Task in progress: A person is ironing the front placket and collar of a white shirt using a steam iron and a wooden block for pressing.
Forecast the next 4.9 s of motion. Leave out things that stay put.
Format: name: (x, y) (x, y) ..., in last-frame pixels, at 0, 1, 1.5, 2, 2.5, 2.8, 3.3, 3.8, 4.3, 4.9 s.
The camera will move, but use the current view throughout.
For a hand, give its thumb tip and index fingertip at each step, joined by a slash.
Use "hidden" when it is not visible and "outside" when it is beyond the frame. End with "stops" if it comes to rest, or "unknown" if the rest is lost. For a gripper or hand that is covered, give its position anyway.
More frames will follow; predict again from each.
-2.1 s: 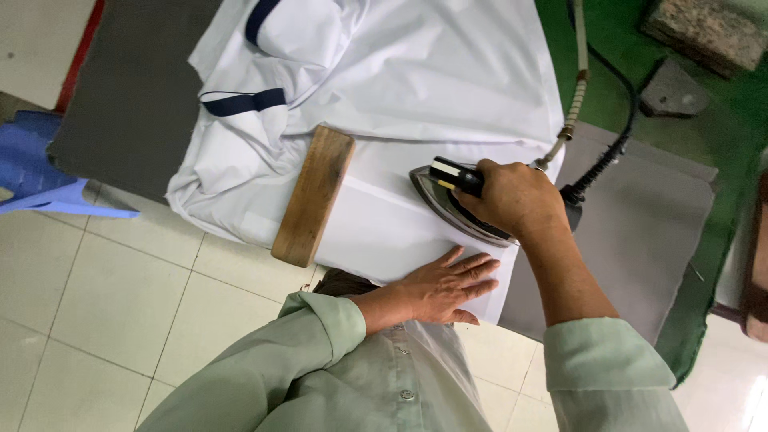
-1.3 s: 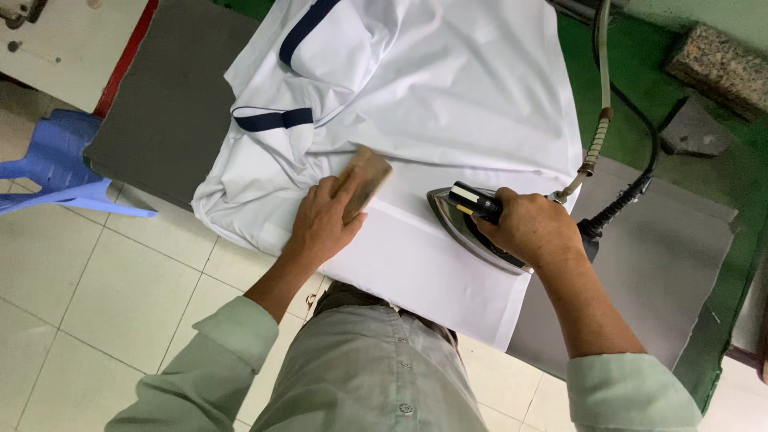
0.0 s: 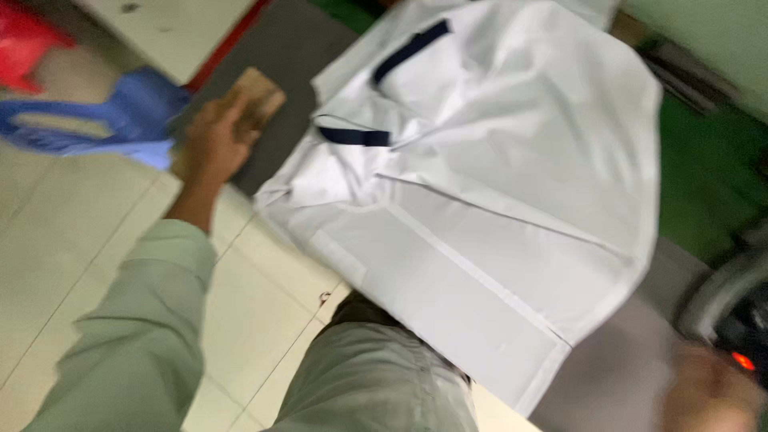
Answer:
white shirt with navy cuffs: (468, 198) (435, 198) (464, 196) (486, 205) (486, 204) (462, 219) (474, 204) (472, 204) (487, 209) (461, 208)
left hand: (256, 138)/(246, 96) (234, 264)/(225, 248) (303, 162)/(287, 160) (351, 110)/(328, 111) (304, 187)/(301, 174) (261, 208)/(256, 201) (300, 178)/(287, 175) (315, 168)/(331, 150) (310, 116)/(304, 89) (312, 222)/(309, 202)

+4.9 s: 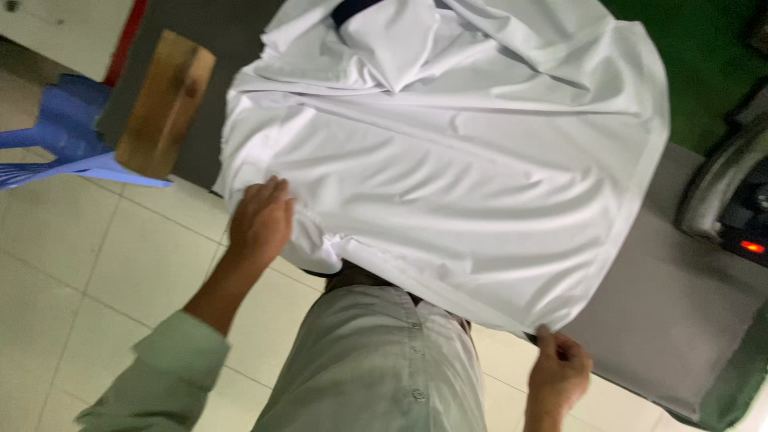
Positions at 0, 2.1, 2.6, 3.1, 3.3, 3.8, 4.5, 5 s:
steam iron: (732, 198) (732, 198) (443, 262) (228, 183) (273, 216) (427, 191) (286, 161) (477, 255)
white shirt with navy cuffs: (444, 150) (450, 149) (433, 124) stops
left hand: (289, 200)/(281, 179) (486, 288)/(486, 243) (310, 199)/(297, 169) (260, 190)/(239, 157) (278, 178)/(260, 147) (320, 158)/(292, 125) (293, 149)/(273, 121) (353, 169)/(320, 135)

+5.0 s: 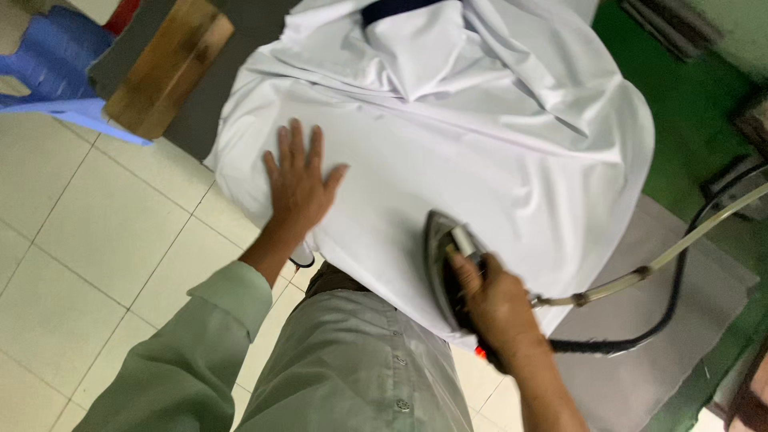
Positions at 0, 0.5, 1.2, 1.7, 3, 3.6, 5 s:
steam iron: (463, 278) (593, 246) (583, 287) (610, 284) (293, 173) (391, 262) (628, 297)
left hand: (349, 170)/(322, 131) (470, 385)/(511, 353) (483, 264)/(493, 222) (398, 181)/(392, 136) (261, 178)/(264, 163) (327, 207)/(312, 166) (320, 207)/(308, 165)
right hand: (455, 256)/(472, 282) (574, 184)/(578, 225) (611, 239)/(594, 267) (658, 233)/(617, 266) (251, 158)/(301, 180) (368, 274)/(401, 279) (677, 251)/(639, 280)

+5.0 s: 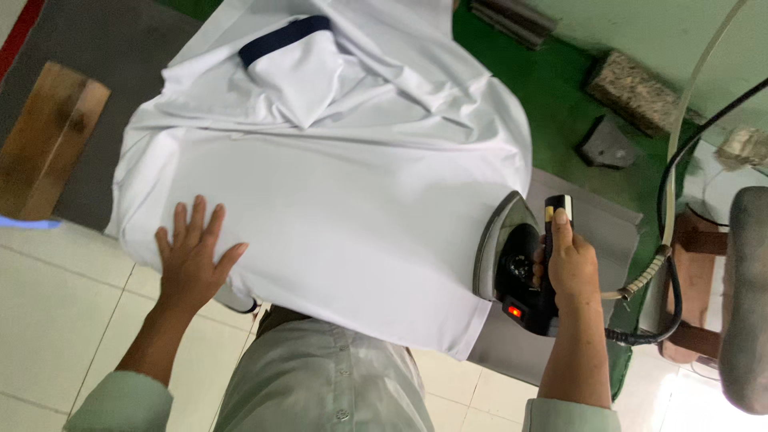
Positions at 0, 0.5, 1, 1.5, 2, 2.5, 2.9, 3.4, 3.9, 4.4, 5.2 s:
steam iron: (523, 262) (608, 209) (533, 214) stops
white shirt with navy cuffs: (330, 168) (339, 172) (370, 171) (349, 188) (336, 181) (363, 188) (372, 184) (366, 196) (363, 197) (370, 187) (353, 185)
left hand: (243, 249)/(220, 211) (145, 229)/(117, 240) (141, 220)/(129, 235) (115, 249)/(104, 269) (156, 212)/(113, 182) (124, 149)/(113, 161) (142, 166)/(116, 162) (107, 220)/(90, 234) (95, 219)/(81, 211) (227, 147)/(223, 133) (179, 233)/(166, 198)
right hand: (564, 212)/(545, 244) (665, 157)/(645, 183) unknown

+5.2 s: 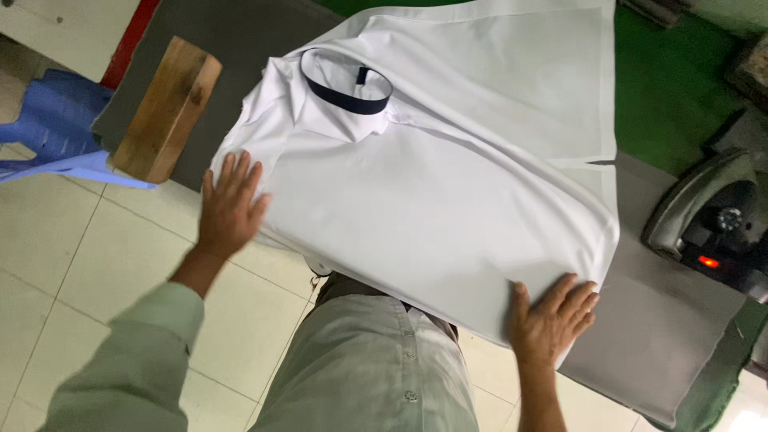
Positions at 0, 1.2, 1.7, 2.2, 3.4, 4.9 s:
steam iron: (713, 222) (713, 222) (713, 222) (682, 279) (317, 179) (280, 227)
left hand: (272, 203)/(265, 169) (313, 208)/(299, 171) (371, 243)/(356, 205) (346, 234)/(322, 199) (285, 174)/(288, 152) (244, 144)/(257, 124)
right hand: (513, 286)/(571, 276) (564, 326)/(614, 318) (737, 266)/(757, 298) (706, 229)/(686, 247) (296, 159)/(339, 164) (220, 243)/(264, 230)

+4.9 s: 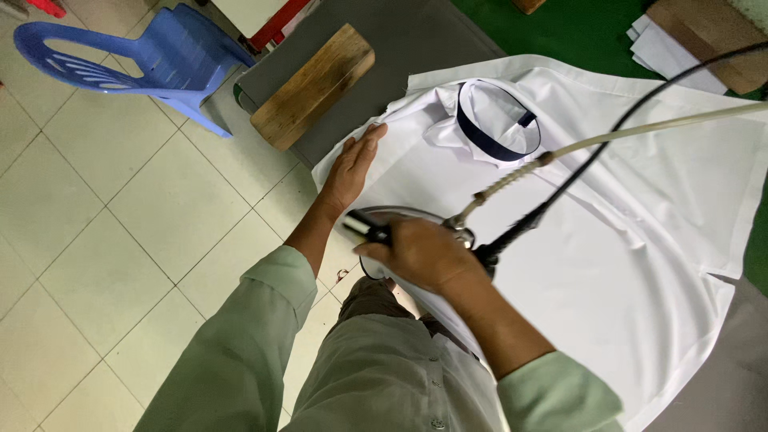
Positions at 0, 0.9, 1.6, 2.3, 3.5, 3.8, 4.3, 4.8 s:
steam iron: (414, 244) (651, 368) (569, 242) (470, 203) (629, 406) (632, 371) (645, 384) (727, 375)
white shirt with navy cuffs: (546, 216) (546, 216) (546, 216) (546, 216) (546, 216) (533, 200) (579, 221) (592, 246)
left hand: (375, 141)/(388, 125) (445, 208)/(442, 164) (467, 149)/(467, 138) (403, 166)/(401, 132) (572, 232)/(584, 226) (701, 283)/(709, 290) (743, 287)/(729, 289) (732, 265)/(754, 255)
right hand: (352, 238)/(384, 236) (683, 323)/(660, 383) (550, 199)/(566, 236) (437, 171)/(465, 189) (633, 367)/(624, 389) (640, 344)/(630, 348) (658, 357)/(643, 359) outside/(749, 365)

